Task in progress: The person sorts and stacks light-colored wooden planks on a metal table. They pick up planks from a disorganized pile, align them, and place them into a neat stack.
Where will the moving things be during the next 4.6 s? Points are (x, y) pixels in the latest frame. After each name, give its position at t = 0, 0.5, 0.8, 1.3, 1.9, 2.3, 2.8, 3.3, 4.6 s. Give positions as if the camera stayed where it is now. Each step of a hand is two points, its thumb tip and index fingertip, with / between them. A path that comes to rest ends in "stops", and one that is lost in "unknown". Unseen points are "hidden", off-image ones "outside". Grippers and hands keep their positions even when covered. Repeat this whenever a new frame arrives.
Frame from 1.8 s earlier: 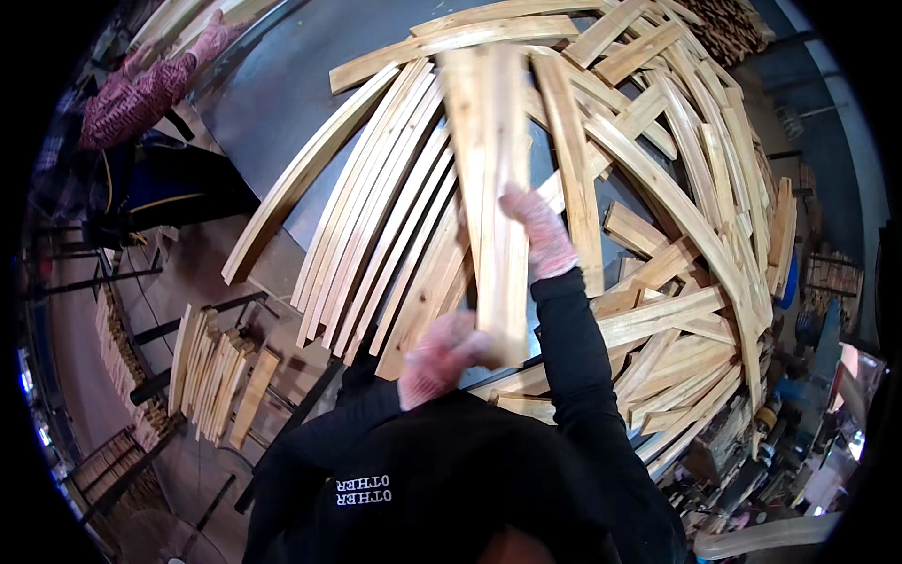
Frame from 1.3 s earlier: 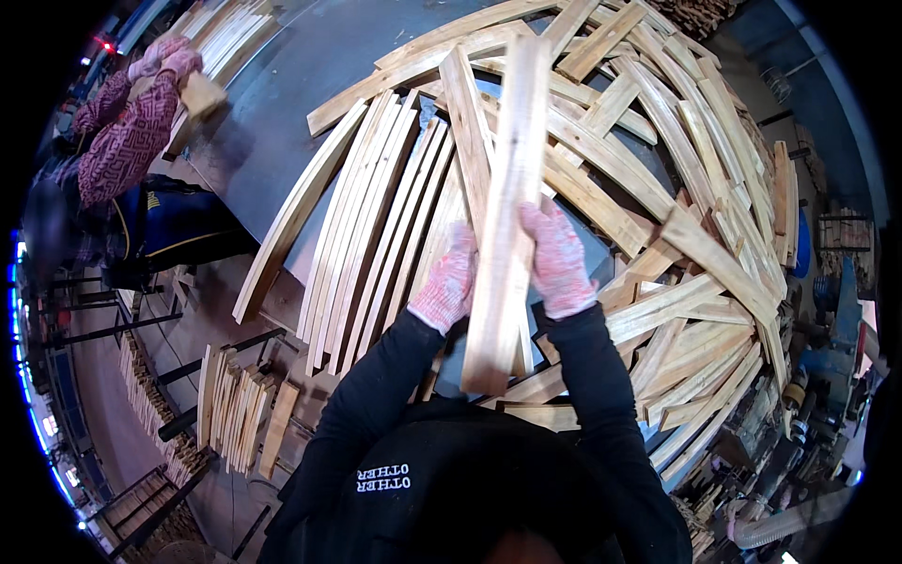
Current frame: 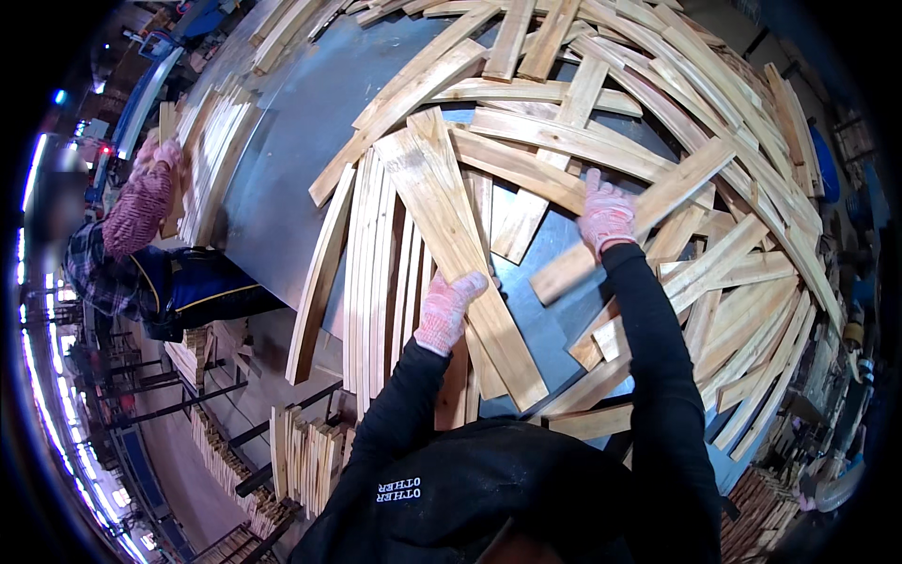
bunch of light wooden planks: (454, 254) (258, 258) (312, 277) (326, 277) (314, 278) (248, 212) (241, 228) hidden hidden
reddish wooden plank: (524, 172) (633, 97) (573, 155) (510, 144) (502, 240) (511, 236) (470, 253) (420, 261) hidden
wide stack of wooden planks: (395, 289) (395, 289) (395, 289) (395, 289) (395, 289) (395, 289) (383, 269) (362, 268) (291, 258)
left hand: (480, 275)/(477, 261) (282, 291)/(273, 272) (322, 324)/(310, 290) (331, 331)/(309, 303) (327, 321)/(301, 297) (256, 248)/(235, 234) (363, 292)/(343, 271) (361, 284)/(316, 254) (369, 285)/(342, 230)
right hand: (586, 211)/(600, 173) (595, 225)/(585, 195) (579, 224)/(539, 201) (526, 265)/(560, 230) (488, 322)/(508, 305) (488, 329)/(512, 306) (456, 318)/(443, 306) (389, 320)/(416, 311) (434, 158)/(455, 141)

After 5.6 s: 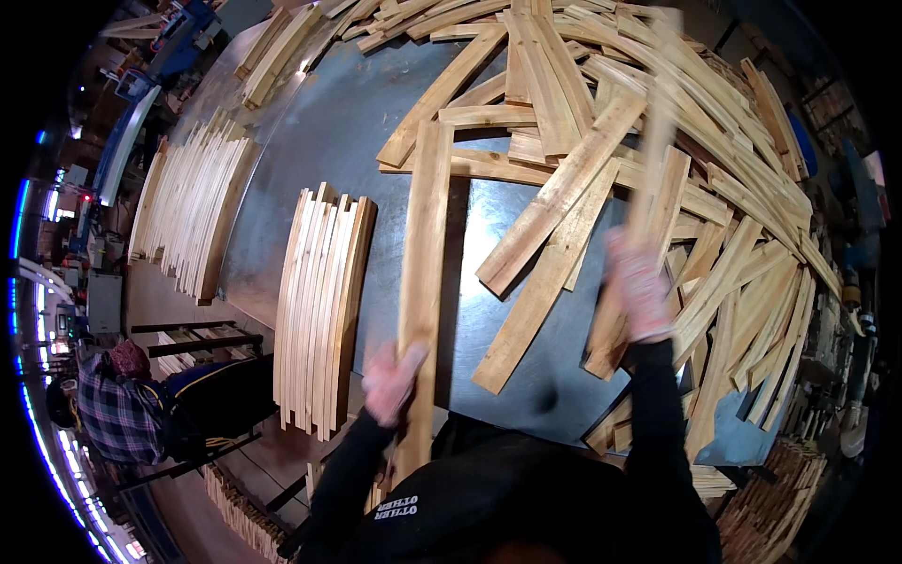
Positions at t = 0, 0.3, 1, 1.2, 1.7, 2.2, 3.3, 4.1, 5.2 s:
bundle of wooden planks: (421, 289) (473, 263) (456, 287) (460, 288) (489, 293) (446, 280) (446, 286) (449, 292) (343, 271)
light wooden plank: (561, 190) (561, 190) (455, 288) (463, 294) (502, 310) hidden hidden hidden hidden
light wooden plank: (547, 275) (547, 275) (570, 254) (559, 248) hidden hidden hidden hidden hidden
light wooden plank: (651, 254) (651, 254) (651, 254) (651, 254) (643, 264) (463, 263) hidden hidden hidden
light wooden plank: hidden hidden hidden hidden hidden (672, 300) (544, 312) (454, 286) hidden
left hand: (421, 344)/(412, 344) (474, 314)/(466, 304) (473, 299)/(469, 300) (480, 314)/(466, 307) (501, 314)/(490, 308) (465, 339)/(414, 312) (446, 377)/(402, 332) (449, 379)/(404, 333) (328, 365)/(289, 326)
right hand: (616, 233)/(619, 242) (478, 314)/(512, 279) (530, 281)/(575, 250) (522, 281)/(562, 239) (619, 277)/(664, 263) (446, 362)/(446, 341) (504, 370)/(488, 325) (463, 303)/(473, 295) (499, 135)/(557, 98)

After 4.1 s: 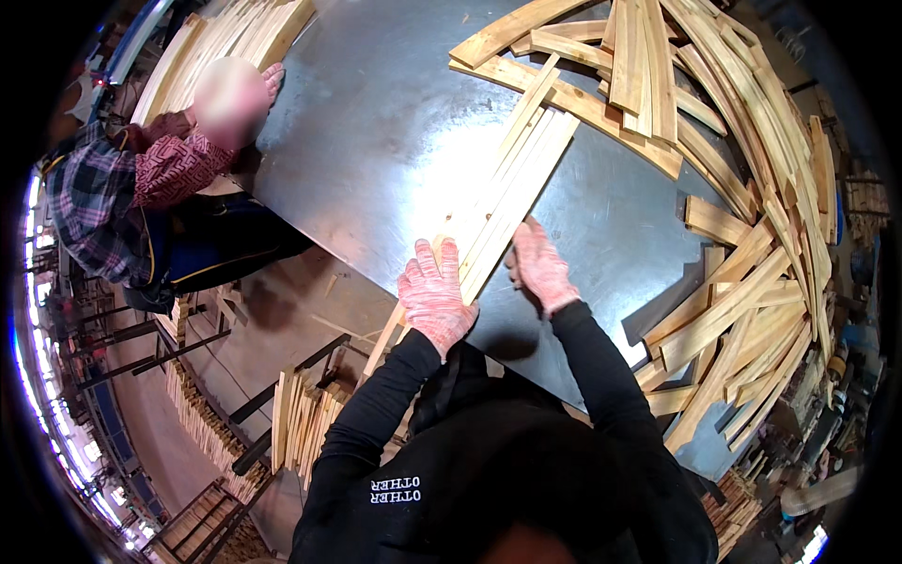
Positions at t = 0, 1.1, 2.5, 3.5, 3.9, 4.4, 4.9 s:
bundle of wooden planks: (493, 211) (375, 161) (314, 45) (314, 45) hidden hidden hidden
stack of wooden planks: hidden hidden (571, 130) (452, 160) (472, 173) (468, 189) (506, 214)
light wooden plank: hidden (635, 38) (606, 156) (550, 132) hidden hidden hidden
light wooden plank: hidden hidden (713, 103) (713, 103) (717, 108) (524, 200) hidden
pair of wooden planks: hidden hidden hidden hidden hidden (801, 213) (789, 175)
left hand: (474, 304)/(440, 241) (337, 259)/(304, 206) (547, 269)/(545, 255) (482, 282)/(454, 262) (498, 279)/(471, 252) (500, 294)/(448, 260) (533, 325)/(488, 291)
right hand: (514, 226)/(519, 223) (597, 76)/(663, 68) (633, 172)/(652, 164) (519, 198)/(563, 168) (673, 84)/(689, 102) (554, 285)/(550, 268) (783, 188)/(792, 185)

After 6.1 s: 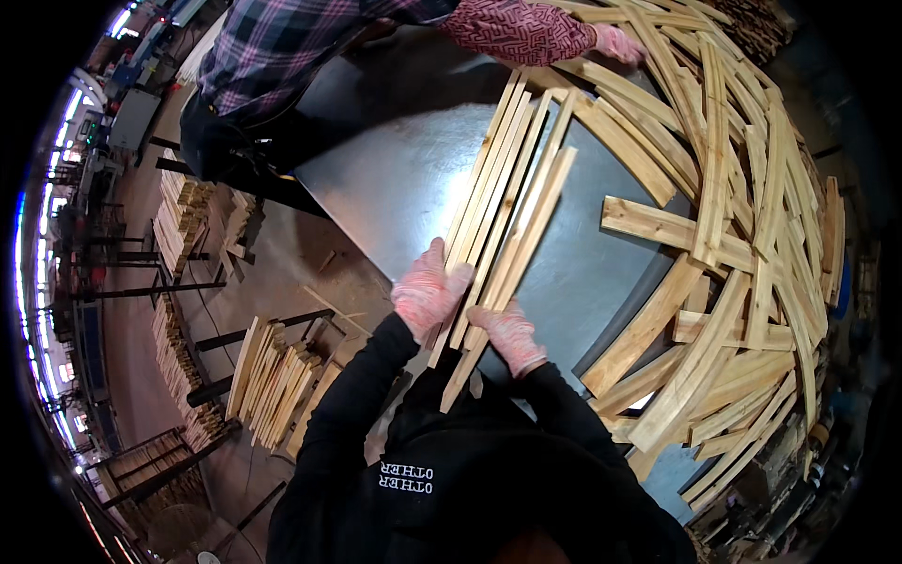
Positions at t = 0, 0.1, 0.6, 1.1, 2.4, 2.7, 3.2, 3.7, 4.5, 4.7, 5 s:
stack of wooden planks: (486, 197) (489, 195) (472, 182) (461, 185) (417, 181) (429, 176) (424, 179) (429, 176) (424, 156) (412, 122) (407, 125)
pair of wooden planks: (514, 261) (524, 257) (513, 240) (474, 190) hidden hidden hidden hidden hidden hidden hidden
light wooden plank: hidden hidden hidden hidden (603, 321) (569, 303) (466, 180) (459, 180) hidden hidden hidden
bundle of wooden planks: hidden hidden hidden hidden (580, 117) (580, 117) (580, 117) (580, 117) (580, 117) (580, 117) (535, 109)
left hand: (480, 280)/(434, 238) (487, 290)/(438, 239) (453, 279)/(412, 226) (427, 295)/(395, 243) (389, 283)/(355, 226) (404, 281)/(368, 221) (418, 284)/(376, 223) (414, 285)/(378, 223) (364, 204)/(363, 195) (374, 209)/(344, 162) (375, 208)/(342, 161)
right hand: (472, 312)/(487, 294) (485, 306)/(494, 295) (469, 263)/(484, 281) (530, 112)/(585, 122) (646, 326)/(689, 316) (570, 376)/(619, 340) (444, 201)/(466, 198) (425, 188)/(468, 180) (407, 198)/(441, 175) (421, 182)/(436, 157) (517, 221)/(507, 188)

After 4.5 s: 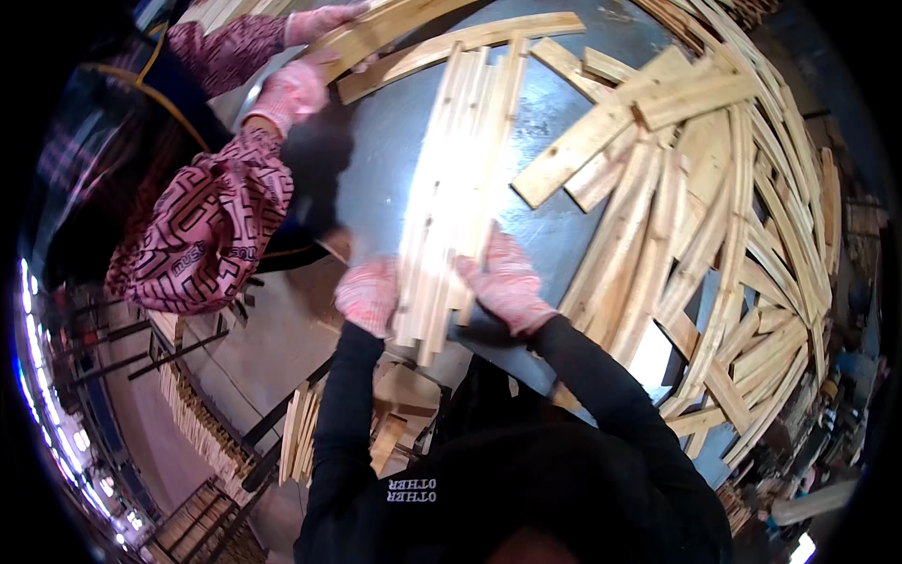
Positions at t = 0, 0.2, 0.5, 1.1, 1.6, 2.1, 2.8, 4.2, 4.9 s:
stack of wooden planks: (454, 197) (431, 158) (425, 161) (414, 169) (414, 169) (414, 169) (414, 169) hidden hidden
bundle of wooden planks: (592, 130) (592, 130) (555, 120) (535, 99) (551, 240) (533, 258) (522, 267) (576, 269) (379, 245)
light wooden plank: hidden hidden hidden hidden hidden hidden hidden (668, 205) (684, 248)
left hand: (396, 265)/(390, 251) (412, 271)/(363, 222) (412, 268)/(359, 219) (579, 177)/(551, 150) (582, 302)/(570, 299) (540, 300)/(550, 299) (545, 307)/(547, 299) (595, 273)/(598, 269) (409, 249)/(370, 246)
right hand: (455, 260)/(482, 221) (463, 234)/(471, 200) (564, 257)/(552, 223) (647, 267)/(665, 239) (639, 255)/(657, 224) (604, 284)/(616, 281) (579, 277)/(611, 241) (656, 303)/(685, 286) (684, 347)/(720, 319)

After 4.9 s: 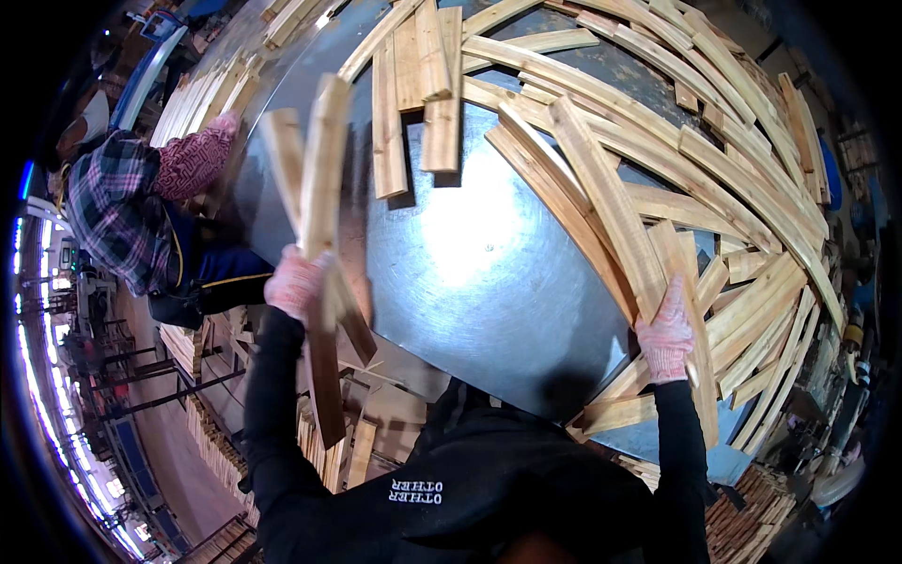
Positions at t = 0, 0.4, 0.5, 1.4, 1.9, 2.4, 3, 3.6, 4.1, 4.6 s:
bundle of wooden planks: (317, 254) (357, 252) (354, 263) (469, 288) (462, 300) (462, 300) (462, 300) (489, 270) (429, 250) (468, 243)
light wooden plank: (613, 211) (602, 236) (595, 229) (573, 184) (388, 235) (314, 213) (385, 215) (369, 219) stops
light wooden plank: hidden hidden hidden hidden hidden (677, 270) (587, 285) (513, 272) hidden hidden
tan wooden planks: hidden hidden hidden hidden (585, 198) (585, 198) (585, 198) (585, 198) (572, 189) (506, 255)
left hand: (335, 253)/(312, 256) (367, 305)/(333, 283) (364, 331)/(321, 301) (432, 338)/(413, 289) (345, 304)/(331, 275) (308, 305)/(294, 294) (343, 288)/(326, 273) (440, 351)/(413, 292) (427, 330)/(378, 286) (462, 301)/(416, 254)
right hand: (641, 317)/(673, 276) (635, 332)/(659, 284) (626, 340)/(652, 289) (680, 279)/(666, 227) (598, 177)/(602, 137) (670, 313)/(700, 280) (601, 231)/(611, 221) (612, 214)/(642, 189) (624, 276)/(650, 234) (477, 314)/(521, 287)

